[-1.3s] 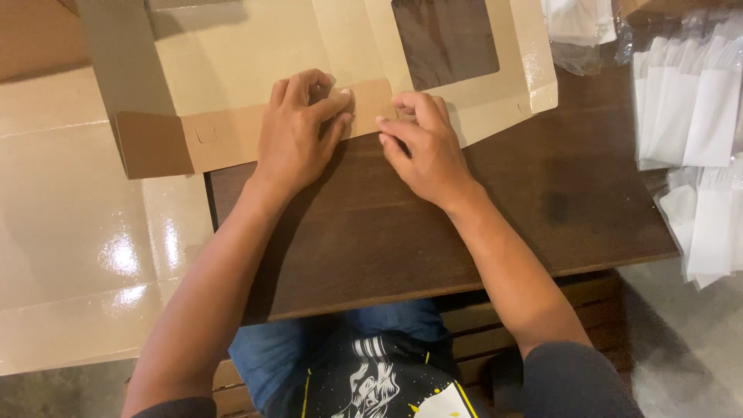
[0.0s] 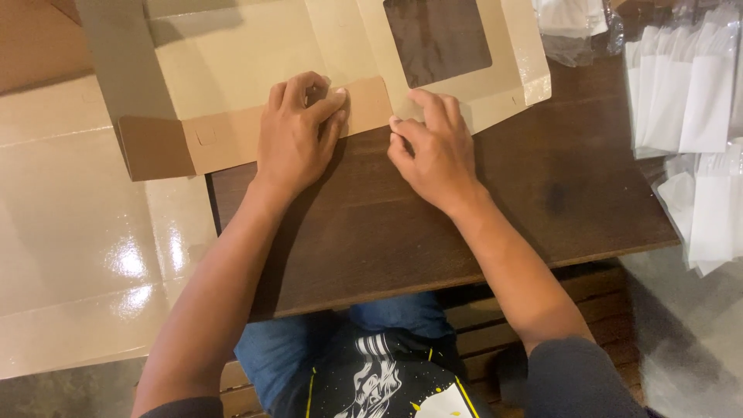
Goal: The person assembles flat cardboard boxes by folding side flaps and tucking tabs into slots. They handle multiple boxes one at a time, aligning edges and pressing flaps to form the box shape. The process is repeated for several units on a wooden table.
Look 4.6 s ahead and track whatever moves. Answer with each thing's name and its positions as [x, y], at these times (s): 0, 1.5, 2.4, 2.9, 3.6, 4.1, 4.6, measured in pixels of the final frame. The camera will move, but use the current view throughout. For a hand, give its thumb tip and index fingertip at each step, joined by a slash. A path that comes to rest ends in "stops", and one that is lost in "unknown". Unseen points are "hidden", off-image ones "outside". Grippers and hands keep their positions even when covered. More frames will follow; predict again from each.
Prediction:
brown cardboard box blank with window: [313, 52] [312, 44] [313, 42] [316, 46] [331, 44] [340, 52] [334, 48]
left hand: [338, 109]/[344, 99] [340, 110]/[342, 100] [339, 110]/[342, 99] [337, 111]/[341, 101] [362, 137]/[347, 88] [405, 175]/[405, 105] [415, 132]/[416, 123]
right hand: [395, 134]/[395, 126] [390, 135]/[391, 127] [351, 157]/[348, 140] [387, 138]/[389, 131] [427, 116]/[407, 116] [435, 106]/[418, 101] [452, 99]/[439, 85]

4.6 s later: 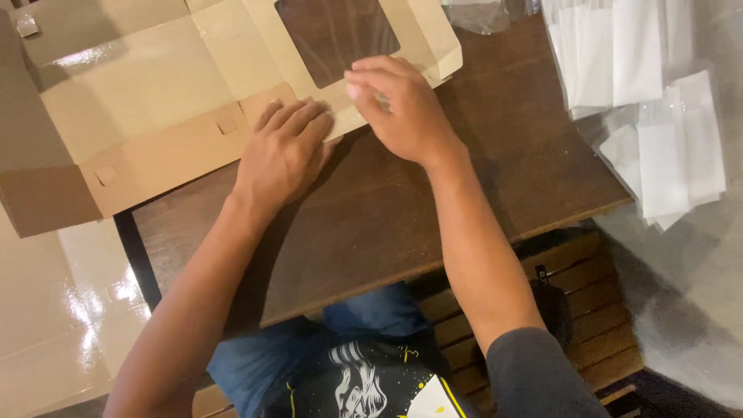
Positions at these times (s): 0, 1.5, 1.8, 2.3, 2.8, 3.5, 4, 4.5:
brown cardboard box blank with window: [215, 62] [156, 157] [147, 157] [144, 155] [148, 155] [156, 152] [168, 144] [174, 144]
left hand: [330, 133]/[327, 124] [39, 348]/outside [320, 223]/[296, 184] [288, 184]/[289, 178] [267, 166]/[249, 148] [265, 158]/[276, 145] [278, 145]/[292, 130] [286, 149]/[289, 131]
right hand: [356, 93]/[344, 80] [345, 173]/[315, 156] [344, 167]/[316, 159] [369, 112]/[361, 102] [348, 82]/[355, 80] [357, 75]/[371, 70] [370, 66]/[369, 45] [369, 75]/[373, 60]

